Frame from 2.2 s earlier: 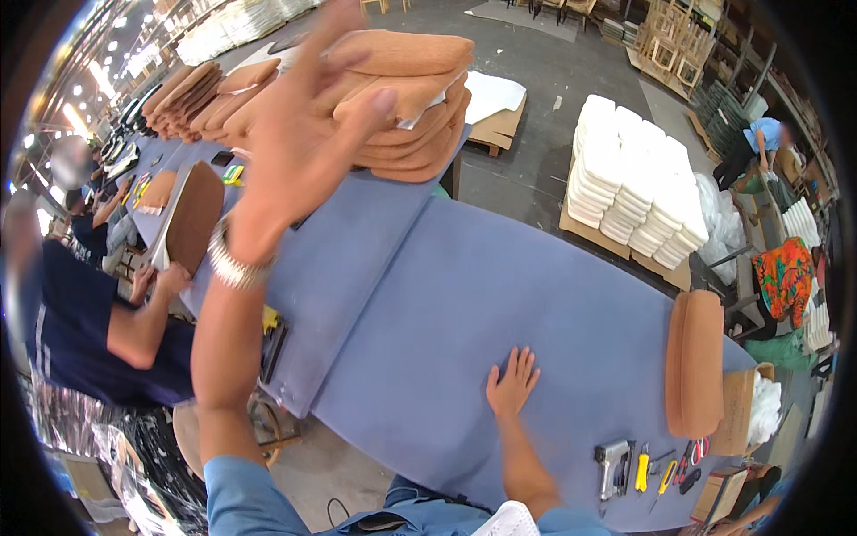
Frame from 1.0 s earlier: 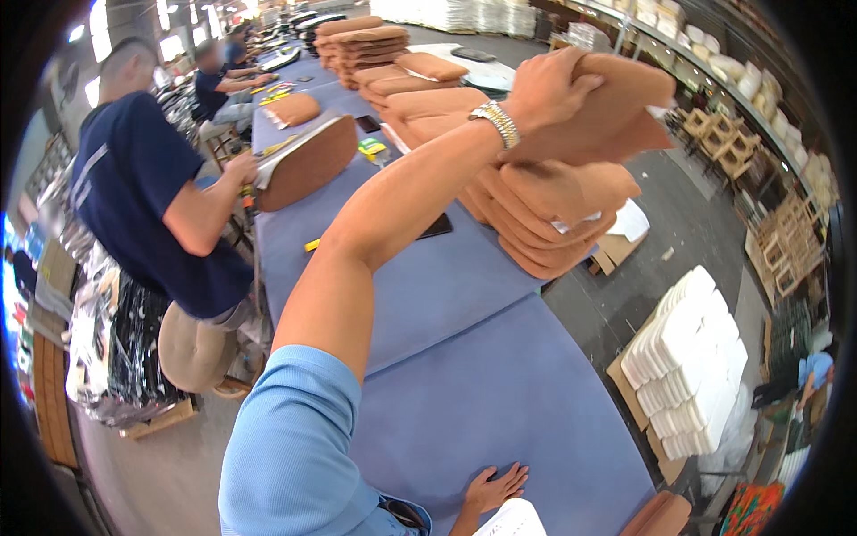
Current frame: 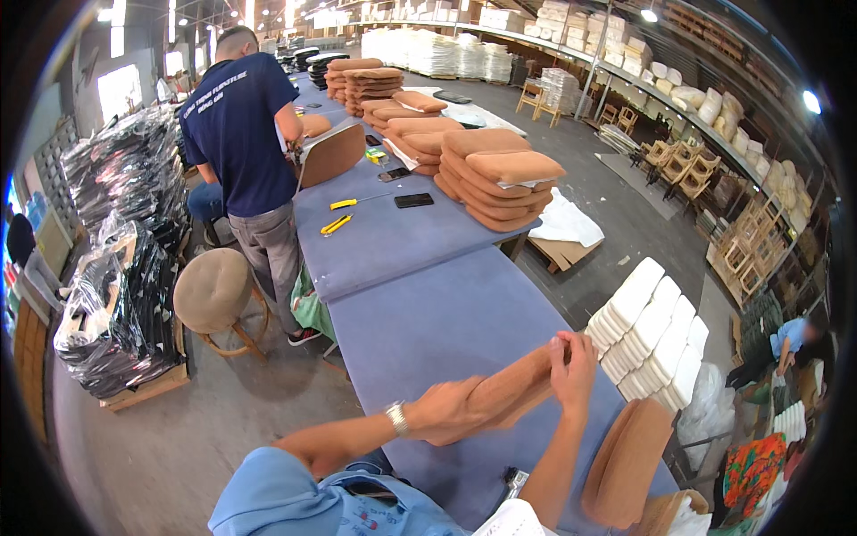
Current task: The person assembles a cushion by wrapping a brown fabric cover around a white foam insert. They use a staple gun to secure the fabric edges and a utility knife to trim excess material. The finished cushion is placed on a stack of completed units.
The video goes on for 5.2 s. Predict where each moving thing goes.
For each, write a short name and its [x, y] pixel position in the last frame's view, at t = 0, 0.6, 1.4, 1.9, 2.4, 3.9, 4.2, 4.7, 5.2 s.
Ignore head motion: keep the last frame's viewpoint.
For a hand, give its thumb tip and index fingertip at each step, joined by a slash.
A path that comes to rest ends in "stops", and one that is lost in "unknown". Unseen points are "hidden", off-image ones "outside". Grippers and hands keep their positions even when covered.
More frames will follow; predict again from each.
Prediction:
brown fabric-covered cushion: [498, 394] [453, 439] [519, 430] [445, 440] [441, 397] [527, 400] [546, 412] [504, 461] [493, 462]
left hand: [487, 415]/[487, 380] [406, 446]/[407, 412] [520, 441]/[520, 414] [373, 451]/[375, 418] [391, 378]/[375, 347] [563, 365]/[561, 324] [578, 421]/[606, 380] [588, 483]/[624, 463] [558, 480]/[608, 432]
right hand: [555, 343]/[564, 334] [540, 399]/[521, 408] [531, 421]/[513, 420] [535, 418]/[513, 418] [554, 395]/[528, 395] [580, 317]/[561, 321] [602, 371]/[597, 365] [621, 454]/[632, 448] [609, 411]/[601, 408]

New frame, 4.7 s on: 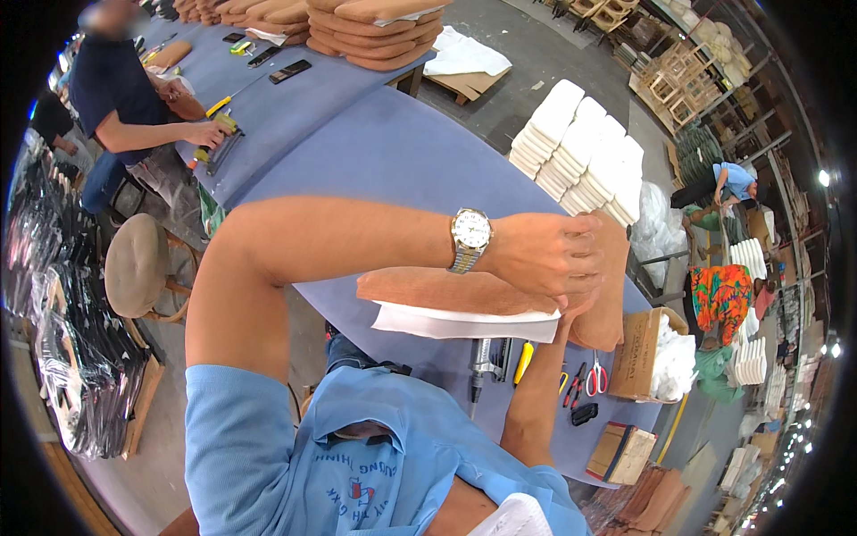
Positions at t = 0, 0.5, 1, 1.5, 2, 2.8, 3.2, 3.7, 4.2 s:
brown fabric-covered cushion: [462, 297] [449, 302] [470, 258] [408, 286] [412, 287] [417, 292] [432, 295] [427, 280] [433, 270]
left hand: [561, 305]/[596, 278] [526, 307]/[567, 242] [444, 248]/[451, 237] [423, 211]/[422, 220] [429, 212]/[424, 226] [450, 213]/[450, 197] [467, 224]/[473, 214] [447, 190]/[463, 193] [465, 177]/[475, 195]
right hand: [586, 270]/[596, 263] [560, 222]/[550, 221] [556, 176]/[526, 185] [463, 213]/[462, 207] [463, 200]/[463, 195] [467, 195]/[467, 197] [483, 225]/[478, 217] [469, 193]/[468, 196] [466, 189]/[467, 192]

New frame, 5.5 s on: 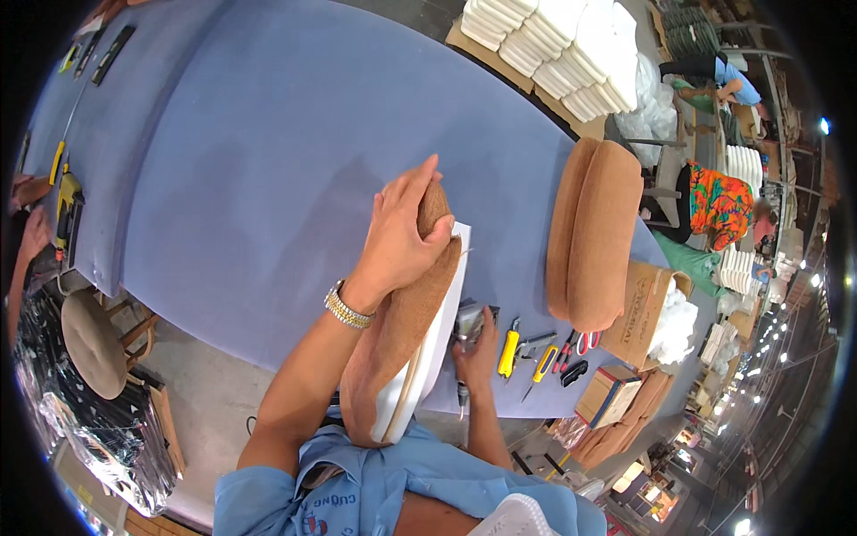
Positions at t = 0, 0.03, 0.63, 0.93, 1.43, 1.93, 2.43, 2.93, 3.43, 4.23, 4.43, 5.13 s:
brown fabric-covered cushion: [404, 322] [404, 321] [399, 315] [396, 309] [387, 297] [389, 299] [382, 299] [384, 315] [354, 334] [388, 447] [389, 464] [231, 441]
silver pneumatic staple gun: [469, 326] [470, 322] [500, 248] [495, 234] [487, 239] [482, 236] [462, 224] [490, 266] [445, 337] stops
left hand: [443, 219]/[432, 158] [442, 220]/[432, 157] [441, 228]/[429, 154] [440, 232]/[431, 154] [437, 168]/[452, 176] [460, 153]/[437, 196] [449, 149]/[427, 189] [430, 147]/[411, 163] [343, 199]/[306, 174] [408, 470]/[334, 423] [389, 464]/[346, 453] [163, 461]/[108, 417]
right hand: [461, 341]/[486, 309] [465, 341]/[490, 305] [497, 274]/[475, 197] [501, 271]/[463, 192] [486, 278]/[454, 196] [475, 272]/[451, 187] [465, 256]/[431, 180] [475, 284]/[480, 216] [465, 310]/[485, 282] [401, 483]/[276, 242] [399, 493]/[253, 318] [201, 362]/[181, 328]

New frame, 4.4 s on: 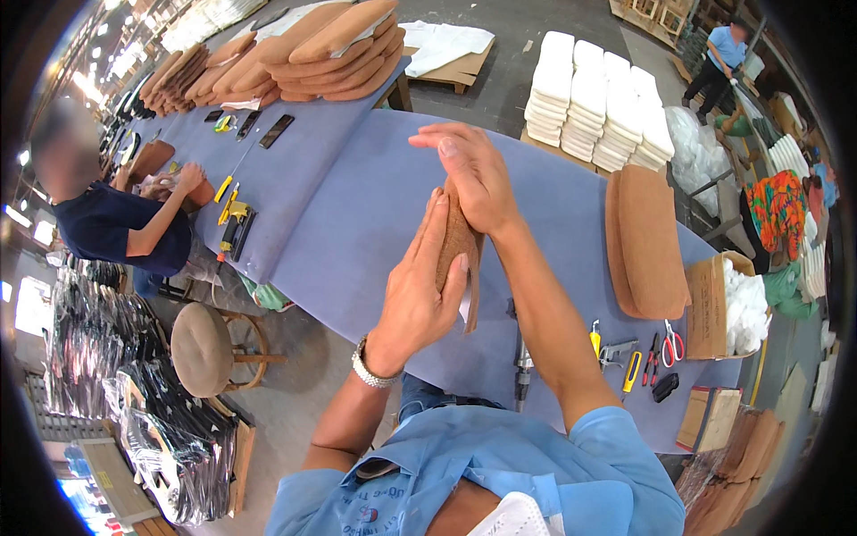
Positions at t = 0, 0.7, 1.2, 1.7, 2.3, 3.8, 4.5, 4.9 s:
brown fabric-covered cushion: [459, 244] [355, 291] [346, 351] [443, 242] [399, 294] [438, 254] [493, 271] [471, 239]
left hand: [460, 259]/[438, 197] [309, 258]/[283, 237] [277, 405]/[262, 395] [410, 341]/[378, 312] [323, 282]/[328, 262] [467, 162]/[478, 156] [540, 191]/[542, 193] [502, 162]/[509, 174]
right hand: [449, 140]/[421, 141] [365, 227]/[361, 211] [413, 246]/[401, 256] [483, 124]/[476, 140] [419, 267]/[423, 232] [486, 172]/[478, 187] [537, 212]/[535, 223] [504, 186]/[499, 200]

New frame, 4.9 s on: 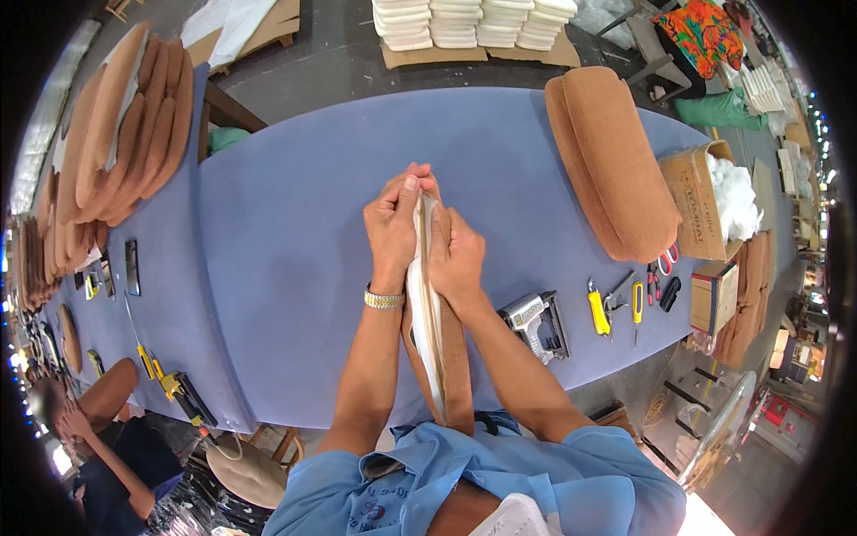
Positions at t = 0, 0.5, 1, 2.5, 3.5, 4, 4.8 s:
brown fabric-covered cushion: [434, 322] [440, 308] [422, 292] [397, 307] [422, 304] [418, 302] [417, 297]
silver pneumatic staple gun: [536, 326] [536, 326] [536, 326] [536, 326] [553, 261] [507, 257] [520, 241]
left hand: [412, 178]/[429, 186] [410, 207]/[430, 210] [390, 224]/[410, 224] [382, 205]/[415, 205] [431, 234]/[436, 189] [432, 235]/[438, 185] [426, 234]/[432, 171]
right hand: [434, 213]/[434, 232] [439, 230]/[456, 241] [425, 187]/[394, 186] [383, 247]/[396, 201] [515, 283]/[526, 226] [473, 285]/[446, 207] [464, 270]/[440, 193]

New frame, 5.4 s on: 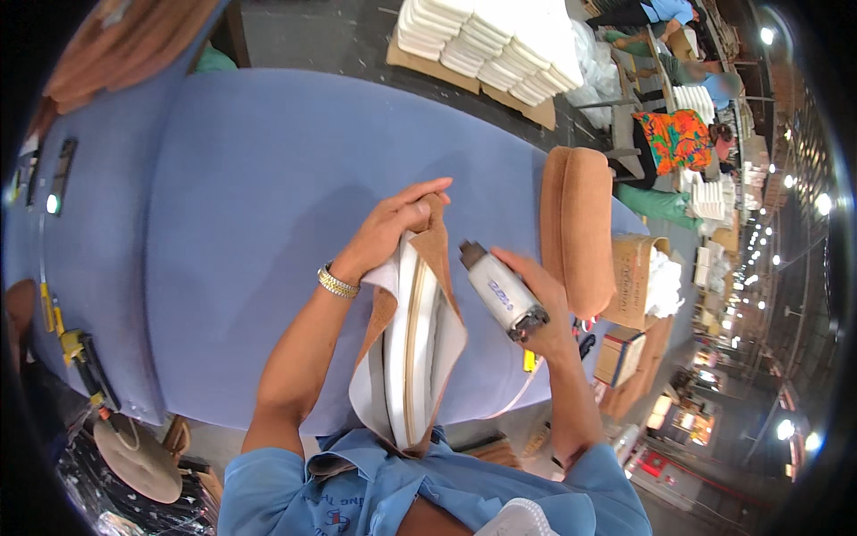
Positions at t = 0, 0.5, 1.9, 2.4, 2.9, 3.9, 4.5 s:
brown fabric-covered cushion: [410, 332] [388, 376] [493, 468] [498, 465] [517, 392] [397, 416] [434, 429]
silver pneumatic staple gun: [503, 292] [466, 343] [486, 339] stops
left hand: [434, 212]/[446, 183] [427, 251]/[388, 237] [533, 483]/[521, 487] [567, 496]/[587, 417] [505, 383]/[505, 322] [394, 445]/[400, 396] [416, 445]/[412, 408]
right hand: [487, 314]/[497, 252] [470, 360]/[480, 337] [510, 447]/[451, 371] [595, 424]/[553, 343] [561, 398]/[545, 357] [466, 376]/[458, 374] [479, 396]/[491, 386]

